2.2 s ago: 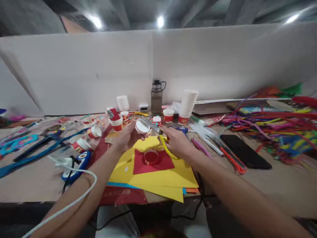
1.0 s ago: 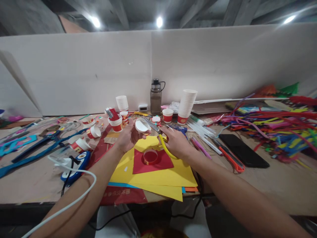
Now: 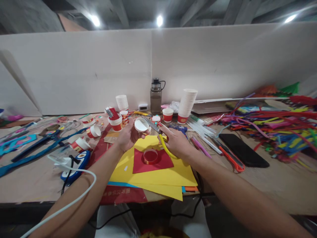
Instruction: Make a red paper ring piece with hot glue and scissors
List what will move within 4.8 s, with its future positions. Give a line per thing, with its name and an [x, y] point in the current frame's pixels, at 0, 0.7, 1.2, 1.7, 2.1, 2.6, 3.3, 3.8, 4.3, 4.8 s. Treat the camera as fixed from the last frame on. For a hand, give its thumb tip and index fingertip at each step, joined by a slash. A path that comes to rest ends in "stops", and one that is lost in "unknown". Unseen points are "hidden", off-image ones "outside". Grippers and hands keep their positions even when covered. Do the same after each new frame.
yellow-handled scissors: [160, 133] [160, 133] [160, 133] [160, 135] [159, 135] [158, 136] [164, 131] [166, 129] stops
white paper cup base: [142, 126] [141, 127] [141, 128] [139, 128] [139, 130] [137, 131] [142, 128] [143, 126] stops
thin paper cup strip: hidden hidden hidden hidden hidden hidden [165, 140] [158, 145] stops
left hand: [134, 116]/[144, 122] [134, 117]/[144, 124] [136, 117]/[144, 124] [133, 116]/[143, 127] [135, 116]/[144, 129] [134, 116]/[142, 132] [138, 120]/[144, 123] [146, 131]/[143, 119] [143, 125]/[145, 118] [142, 126]/[145, 118]
right hand: [161, 137]/[159, 128] [161, 138]/[158, 128] [160, 138]/[158, 128] [161, 140]/[157, 130] [160, 141]/[157, 132] [160, 140]/[154, 133] [163, 135]/[160, 131] [164, 132]/[163, 130] [162, 131]/[162, 126] [162, 132]/[162, 127]

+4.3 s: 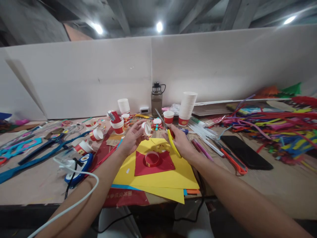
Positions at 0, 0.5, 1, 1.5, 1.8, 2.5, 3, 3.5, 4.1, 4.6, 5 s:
yellow-handled scissors: [167, 130] [166, 131] [166, 131] [163, 134] [163, 134] [162, 135] stops
left hand: [144, 128]/[146, 121] [143, 128]/[146, 120] [147, 133]/[146, 122] [142, 125]/[147, 124] [140, 123]/[147, 125] [149, 133]/[147, 130] [150, 133]/[147, 132] [147, 131]/[147, 131] [149, 133]/[148, 128] [148, 134]/[148, 129] [148, 135]/[148, 130]
right hand: [163, 134]/[163, 129] [163, 135]/[163, 129] [162, 137]/[162, 129] [164, 140]/[162, 129] [167, 140]/[163, 129] [165, 141]/[163, 131] stops

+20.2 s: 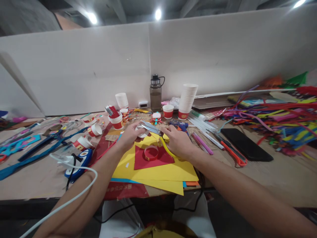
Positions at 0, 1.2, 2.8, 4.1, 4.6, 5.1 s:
yellow-handled scissors: [161, 134] [162, 135] [166, 129] [172, 128] stops
white paper cup base: [142, 132] [141, 131] [142, 122] [145, 127] stops
red paper cup ring: [151, 153] [151, 153] [151, 153] [151, 153] [150, 153] [145, 134]
left hand: [148, 130]/[148, 127] [146, 129]/[145, 126] [140, 123]/[146, 116] [142, 134]/[142, 132] [153, 148]/[149, 147] [146, 131]/[142, 133]
right hand: [164, 139]/[160, 128] [167, 139]/[161, 129] [165, 132]/[165, 127] [158, 137]/[162, 135] [161, 136]/[159, 137] [162, 142]/[161, 141]

